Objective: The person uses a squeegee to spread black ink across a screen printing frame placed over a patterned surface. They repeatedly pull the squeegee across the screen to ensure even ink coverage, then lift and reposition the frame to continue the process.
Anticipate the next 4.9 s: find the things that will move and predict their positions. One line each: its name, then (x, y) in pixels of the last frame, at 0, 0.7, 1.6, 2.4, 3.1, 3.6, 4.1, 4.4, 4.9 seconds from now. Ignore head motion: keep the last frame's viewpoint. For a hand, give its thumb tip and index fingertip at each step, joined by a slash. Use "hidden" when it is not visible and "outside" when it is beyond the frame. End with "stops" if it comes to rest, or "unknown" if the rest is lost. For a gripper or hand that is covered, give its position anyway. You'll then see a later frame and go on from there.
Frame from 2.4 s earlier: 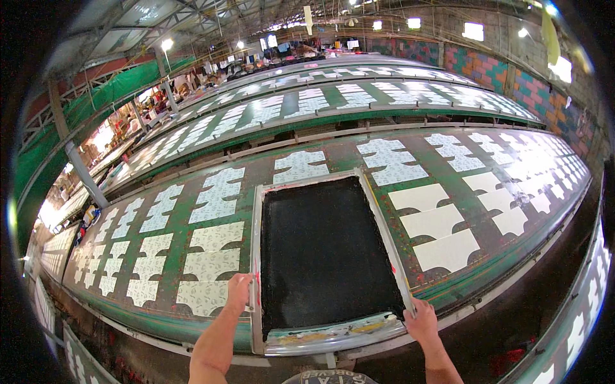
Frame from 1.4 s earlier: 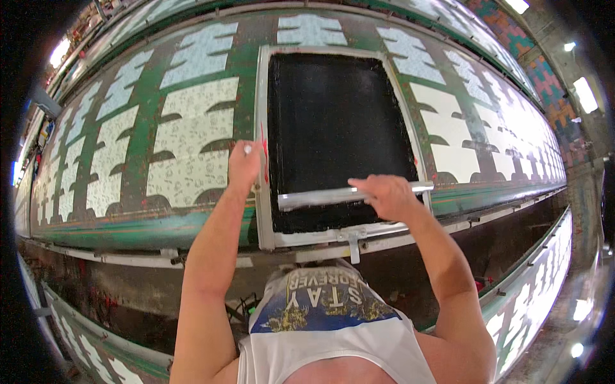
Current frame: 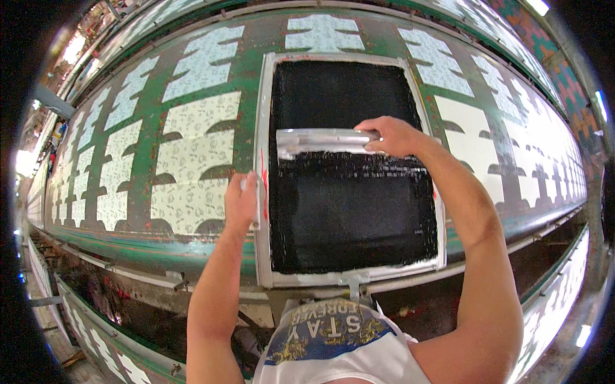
aluminum screen printing frame with black ink: (348, 163) (346, 156) (346, 167) (351, 163) (359, 160) (371, 154) (448, 148) (471, 157) (480, 161)
long metal-handled squeegee: (351, 140) (344, 70) (366, 208) (360, 269) (357, 269) (362, 275) (442, 248) (467, 246) (476, 244)
left hand: (252, 173)/(248, 178) (252, 178)/(249, 186) (252, 170)/(253, 178) (246, 165)/(243, 172) (241, 169)/(237, 181) (233, 168)/(237, 180) (331, 141)/(334, 153) (397, 156)/(394, 163) (427, 164)/(421, 176)
right hand: (369, 150)/(357, 134) (356, 75)/(348, 68) (383, 212)/(370, 205) (382, 288)/(375, 270) (434, 248)/(432, 239) (452, 245)/(447, 240) (491, 223)/(489, 218) (504, 221)/(502, 217) (512, 224)/(509, 220)

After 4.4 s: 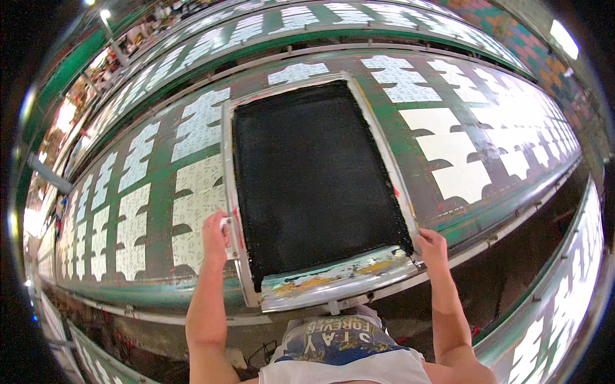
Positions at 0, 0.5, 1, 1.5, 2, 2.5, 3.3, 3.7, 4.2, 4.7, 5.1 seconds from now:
aluminum screen printing frame with black ink: (313, 182) (335, 180) (332, 184) (332, 188) (331, 188) (330, 182) (332, 186) (335, 189) (333, 193) (341, 189) (344, 187)
long metal-handled squeegee: (338, 282) (362, 277) (356, 280) (364, 270) (365, 234) (327, 127) (328, 136) (348, 197) (367, 273) (365, 278) (357, 280)
left hand: (217, 211)/(226, 216) (247, 209)/(254, 221) (259, 209)/(258, 216) (261, 216)/(259, 215) (259, 221)/(259, 216) (256, 226)/(255, 224) (255, 227)/(254, 225) (256, 223)/(254, 220) (257, 212)/(257, 214) (252, 214)/(249, 214) (246, 212)/(238, 220)
right hand: (416, 238)/(417, 232) (438, 236)/(436, 231) (407, 273)/(402, 252) (378, 270)/(365, 262) (374, 240)/(367, 232) (333, 128)/(329, 125) (336, 135)/(329, 133) (359, 194)/(346, 193) (377, 274)/(363, 265) (384, 293)/(368, 276) (434, 247)/(437, 231)

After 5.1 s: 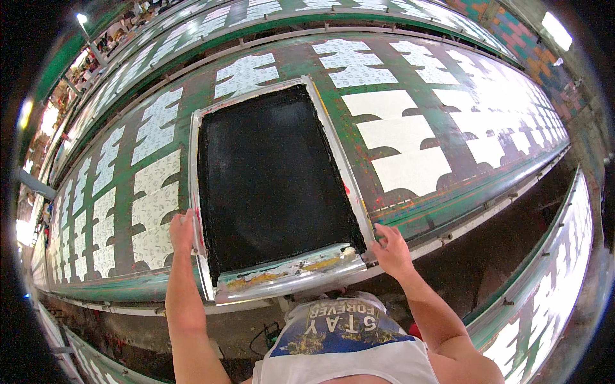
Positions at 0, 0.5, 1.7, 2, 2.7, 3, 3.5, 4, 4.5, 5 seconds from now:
aluminum screen printing frame with black ink: (271, 182) (273, 182) (398, 142) (409, 142) (399, 142) (398, 142) (395, 141) (397, 144) (390, 143) (388, 147)
long metal-handled squeegee: (291, 276) (293, 279) (425, 230) (434, 226) (435, 223) (438, 214) (438, 216) (428, 182) (379, 90) (370, 82)
left hand: (188, 210)/(184, 218) (188, 215)/(189, 221) (305, 170)/(307, 178) (325, 166)/(325, 174) (338, 166)/(327, 174) (340, 166)/(330, 174) (336, 171)/(331, 173) (332, 169)/(324, 168) (328, 175)/(321, 173) (327, 178)/(321, 175)
right hand: (371, 245)/(376, 227) (375, 242)/(376, 231) (470, 191)/(467, 187) (475, 193)/(472, 189) (453, 236)/(447, 222) (454, 213)/(446, 206) (448, 216)/(435, 209) (437, 188)/(429, 182) (386, 93)/(380, 91) (378, 83)/(370, 81)

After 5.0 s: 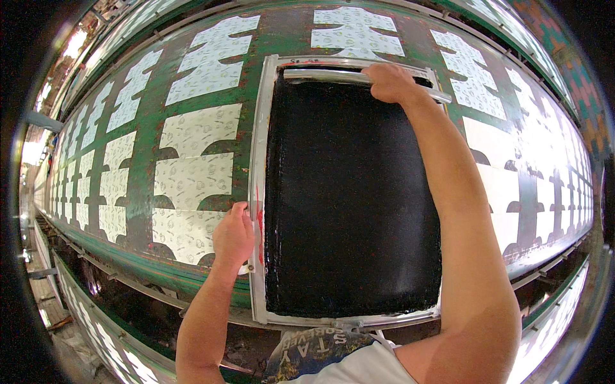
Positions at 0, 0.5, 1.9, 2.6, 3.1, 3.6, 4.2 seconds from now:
aluminum screen printing frame with black ink: (351, 187) (356, 194) (353, 200) (351, 193) (334, 191) (164, 191) (170, 202)
long metal-handled squeegee: (367, 80) (371, 147) (359, 309) (362, 306) (341, 312) (183, 283) (186, 294)
left hand: (246, 213)/(244, 205) (246, 209)/(244, 201) (251, 202)/(247, 201) (262, 219)/(250, 211) (220, 196)/(223, 187) (114, 183)/(120, 182) (119, 203)/(125, 204)
right hand: (377, 85)/(369, 78) (382, 149)/(369, 142) (391, 321)/(390, 302) (460, 274)/(453, 274) (480, 292)/(468, 287) (286, 285)/(294, 272) (274, 294)/(282, 283)

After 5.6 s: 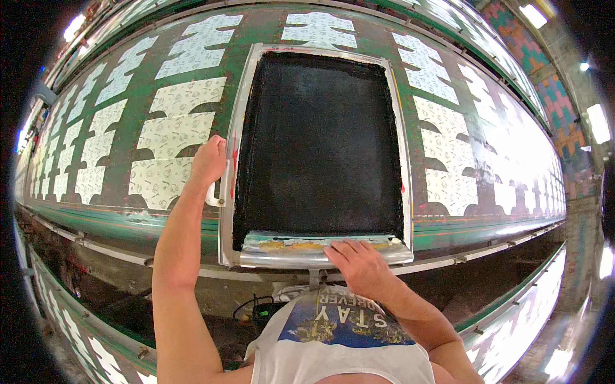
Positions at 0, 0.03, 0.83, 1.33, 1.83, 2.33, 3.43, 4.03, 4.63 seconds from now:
aluminum screen printing frame with black ink: (320, 149) (320, 149) (317, 146) (314, 143) (313, 143) (316, 150) (323, 145) (338, 125) (169, 193)
long metal-handled squeegee: (325, 252) (325, 250) (336, 115) (329, 59) (329, 74) (332, 153) (329, 255) (326, 250) (229, 306)
left hand: (223, 141)/(221, 142) (223, 143)/(222, 143) (220, 143)/(219, 144) (216, 146)/(216, 147) (216, 145)/(218, 144) (218, 140)/(219, 140) (217, 148)/(218, 150) (195, 128)/(196, 125) (73, 269)/(77, 265)
right hand: (341, 265)/(327, 247) (341, 263)/(328, 244) (336, 126)/(337, 115) (327, 65)/(326, 55) (336, 77)/(326, 71) (342, 155)/(328, 145) (359, 251)/(363, 225) (412, 214)/(408, 204) (314, 228)/(298, 203)

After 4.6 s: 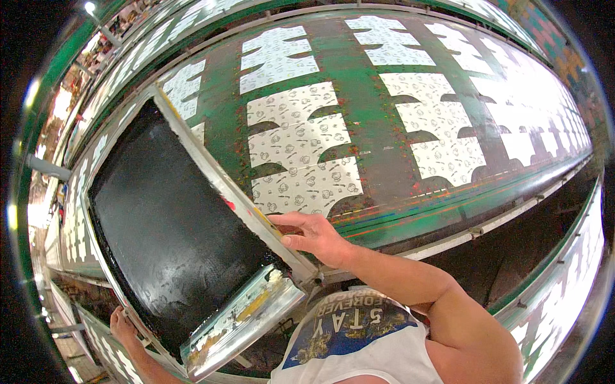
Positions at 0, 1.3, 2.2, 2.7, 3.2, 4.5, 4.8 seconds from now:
aluminum screen printing frame with black ink: (175, 235) (346, 163) (491, 109) (510, 119) (517, 124) (511, 129) (510, 131)
long metal-handled squeegee: (242, 322) (399, 281) (512, 187) (531, 188) (535, 189) (539, 165) (535, 163)
left hand: (115, 310)/(119, 306) (154, 278)/(166, 277) (415, 116)/(407, 118) (468, 134)/(462, 134) (483, 135)/(477, 137) (482, 140)/(478, 136) (481, 141)/(477, 137)
right hand: (281, 241)/(268, 221) (482, 184)/(468, 165) (535, 153)/(527, 142) (546, 163)/(540, 157) (548, 165)/(543, 157) (542, 169)/(538, 158) (537, 167)/(532, 156)

